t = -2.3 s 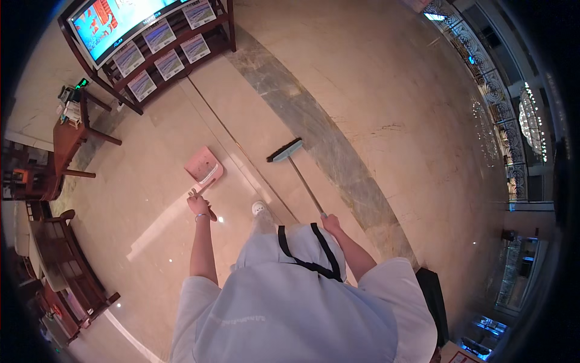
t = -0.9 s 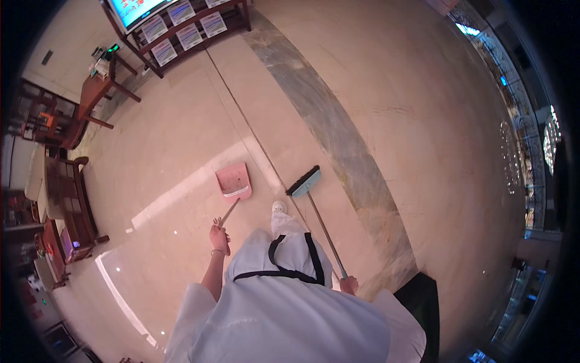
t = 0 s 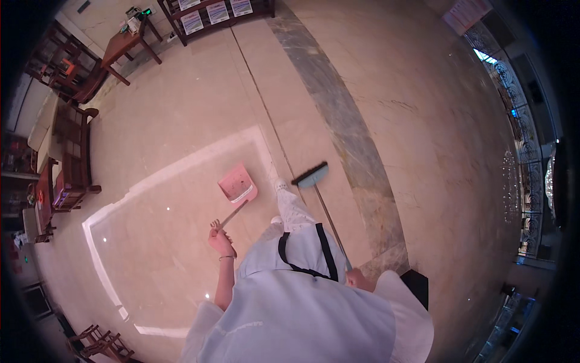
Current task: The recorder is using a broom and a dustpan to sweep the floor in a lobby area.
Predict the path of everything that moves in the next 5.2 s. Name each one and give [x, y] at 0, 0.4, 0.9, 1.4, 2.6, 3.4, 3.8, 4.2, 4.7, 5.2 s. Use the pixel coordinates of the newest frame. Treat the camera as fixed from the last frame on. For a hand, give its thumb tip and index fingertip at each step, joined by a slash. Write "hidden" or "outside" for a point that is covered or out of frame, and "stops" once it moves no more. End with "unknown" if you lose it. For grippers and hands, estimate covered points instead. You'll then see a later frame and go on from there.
pink long-handled dustpan: [237, 185] [253, 220] [263, 248] [268, 260] [278, 290] [283, 279] [283, 298] [268, 300] [267, 287] [283, 298]
teal broom with black bristles: [311, 176] [322, 184] [314, 148] [319, 161] [340, 258] [346, 231] [349, 304] [330, 287] [346, 302] [377, 295]
left hand: [225, 227]/[225, 230] [235, 252]/[237, 258] [253, 286]/[255, 291] [256, 296]/[259, 300] [275, 318]/[275, 322] [268, 317]/[268, 320] [259, 322]/[257, 328] [235, 324]/[233, 328] [233, 312]/[234, 311] [245, 325]/[246, 325]
right hand: [348, 274]/[351, 277] [355, 277]/[359, 280] [350, 215]/[353, 216] [348, 228]/[352, 234] [373, 328]/[377, 329] [366, 308]/[371, 305] outside outside [314, 343]/[315, 347] [338, 345]/[338, 346]

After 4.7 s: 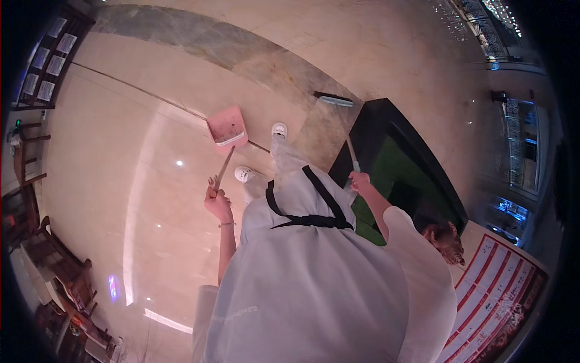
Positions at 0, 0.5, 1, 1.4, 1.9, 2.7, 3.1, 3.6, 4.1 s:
pink long-handled dustpan: [227, 129] [244, 115] [268, 100] [286, 84] [308, 72] [314, 46] [319, 47] [337, 49] [358, 67]
teal broom with black bristles: [334, 100] [359, 74] [275, 80] [308, 118] [336, 116] [343, 30] [341, 53] [362, 127] [381, 116]
left hand: [222, 192]/[222, 189] [232, 183]/[232, 181] [238, 178]/[241, 180] [247, 144]/[249, 147] [256, 116]/[257, 120] [265, 56]/[267, 55] [272, 46]/[274, 44] [298, 39]/[299, 38] [318, 43]/[320, 43]
right hand: [350, 174]/[355, 178] [376, 158]/[379, 161] [357, 139]/[361, 137] [364, 220]/[366, 226] [364, 223]/[365, 226] [347, 104]/[350, 112] [360, 132]/[362, 147] [328, 208]/[326, 223] [343, 162]/[335, 173]

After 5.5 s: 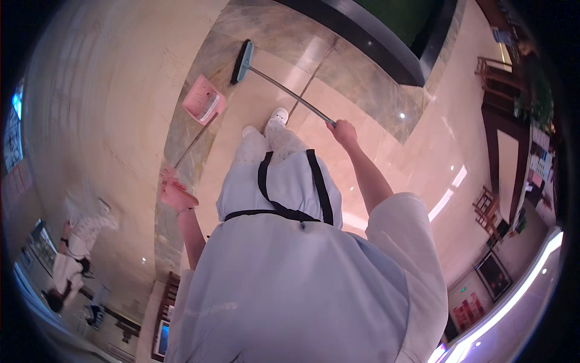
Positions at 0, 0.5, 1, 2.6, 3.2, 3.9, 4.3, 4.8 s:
pink long-handled dustpan: [204, 100] [173, 41] [185, 61] [215, 85] [226, 73] [212, 82] [220, 87] [219, 72]
teal broom with black bristles: [243, 62] outside [301, 33] [317, 62] [286, 6] [309, 71] [326, 92] [355, 8]
left hand: [175, 179]/[173, 181] [142, 122]/[140, 123] [170, 111]/[167, 110] [199, 138]/[198, 140] [192, 136]/[189, 136] [177, 140]/[176, 136] [178, 141]/[176, 141] [172, 133]/[170, 136]
right hand: [327, 123]/[338, 129] [315, 19]/[327, 28] [371, 103]/[383, 117] [385, 154]/[393, 165] [343, 77]/[353, 90] [323, 180]/[325, 194] [312, 206]/[314, 214] [357, 77]/[356, 89]

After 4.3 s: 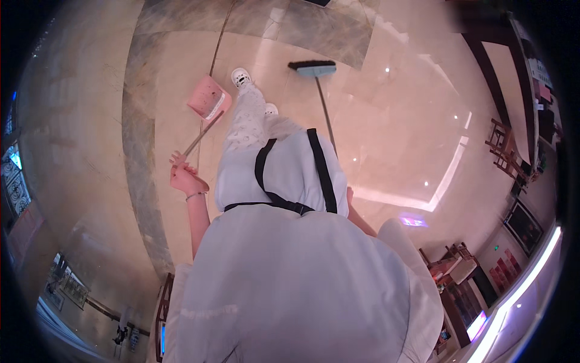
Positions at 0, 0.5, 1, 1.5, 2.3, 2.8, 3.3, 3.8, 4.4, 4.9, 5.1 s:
pink long-handled dustpan: [209, 99] [204, 85] [201, 89] [202, 115] [228, 169] [243, 134] [316, 80] [317, 102] [322, 142] [353, 136] [357, 136]
teal broom with black bristles: [314, 69] outside [311, 3] [318, 52] [209, 81] [251, 36] [351, 44] outside [361, 26] [391, 60] [386, 75]
left hand: [187, 163]/[185, 164] [179, 157]/[177, 161] [184, 145]/[184, 153] [205, 190]/[205, 193] [237, 226]/[244, 233] [265, 225]/[270, 229] [316, 204]/[313, 203] [344, 210]/[342, 210] [344, 218]/[342, 216] [343, 206]/[345, 209] [346, 200]/[339, 188]
right hand: [337, 184]/[341, 191] [339, 45]/[342, 57] [352, 90]/[355, 85] [345, 149]/[352, 153] [324, 88]/[338, 86] [368, 78]/[377, 82] [428, 156]/[429, 158] [389, 75]/[393, 79] [408, 113]/[412, 115] [445, 108]/[449, 113] [465, 110]/[469, 115]

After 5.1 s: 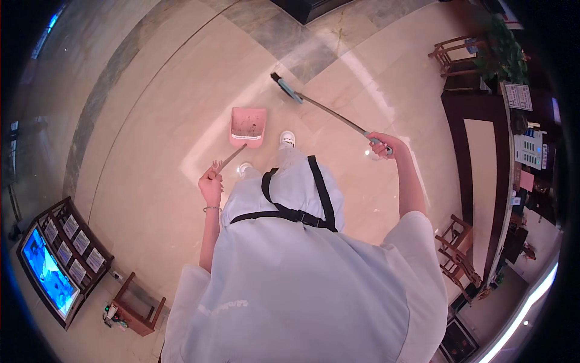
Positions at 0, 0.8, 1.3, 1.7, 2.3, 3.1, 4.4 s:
teal broom with black bristles: [287, 88] [257, 75] [253, 93] [263, 109] [273, 113] [268, 117] [277, 125]
left hand: [220, 178]/[219, 167] [225, 164]/[225, 154] [223, 156]/[225, 152] [219, 156]/[222, 154] [221, 158]/[222, 154] [223, 160]/[224, 156] [229, 160]/[229, 157]
right hand: [371, 136]/[376, 143] [345, 133]/[354, 134] [345, 135]/[354, 134] [359, 138]/[367, 139] [359, 137]/[371, 142] [335, 89]/[343, 86] [326, 79]/[333, 69]

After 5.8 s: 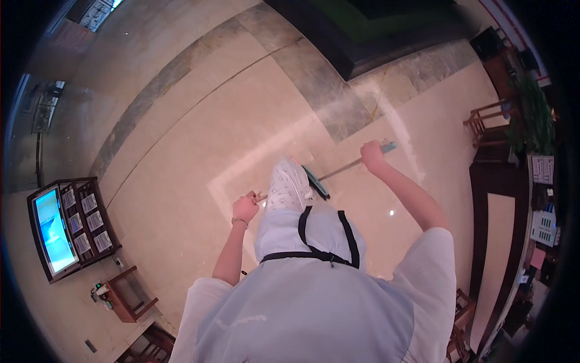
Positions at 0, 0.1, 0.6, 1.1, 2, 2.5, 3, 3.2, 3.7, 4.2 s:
teal broom with black bristles: [316, 182] [315, 180] [312, 148] [298, 92] [341, 151] [342, 155] [343, 156] [344, 156] [345, 154] [345, 150]
left hand: [255, 201]/[256, 198] [256, 201]/[257, 198] [263, 205]/[262, 203] [262, 203]/[261, 202] [257, 199]/[256, 196] [239, 256]/[239, 256] [239, 249]/[239, 251] [241, 235]/[241, 236] [248, 208]/[249, 209] [249, 203]/[250, 204]
right hand: [366, 157]/[368, 154] [371, 156]/[375, 150] [407, 136]/[421, 129] [412, 132]/[426, 133] [372, 214]/[373, 218] [366, 212]/[369, 218] [370, 209]/[371, 213] [373, 212]/[376, 217] [372, 220]/[373, 225] [383, 222]/[388, 224]

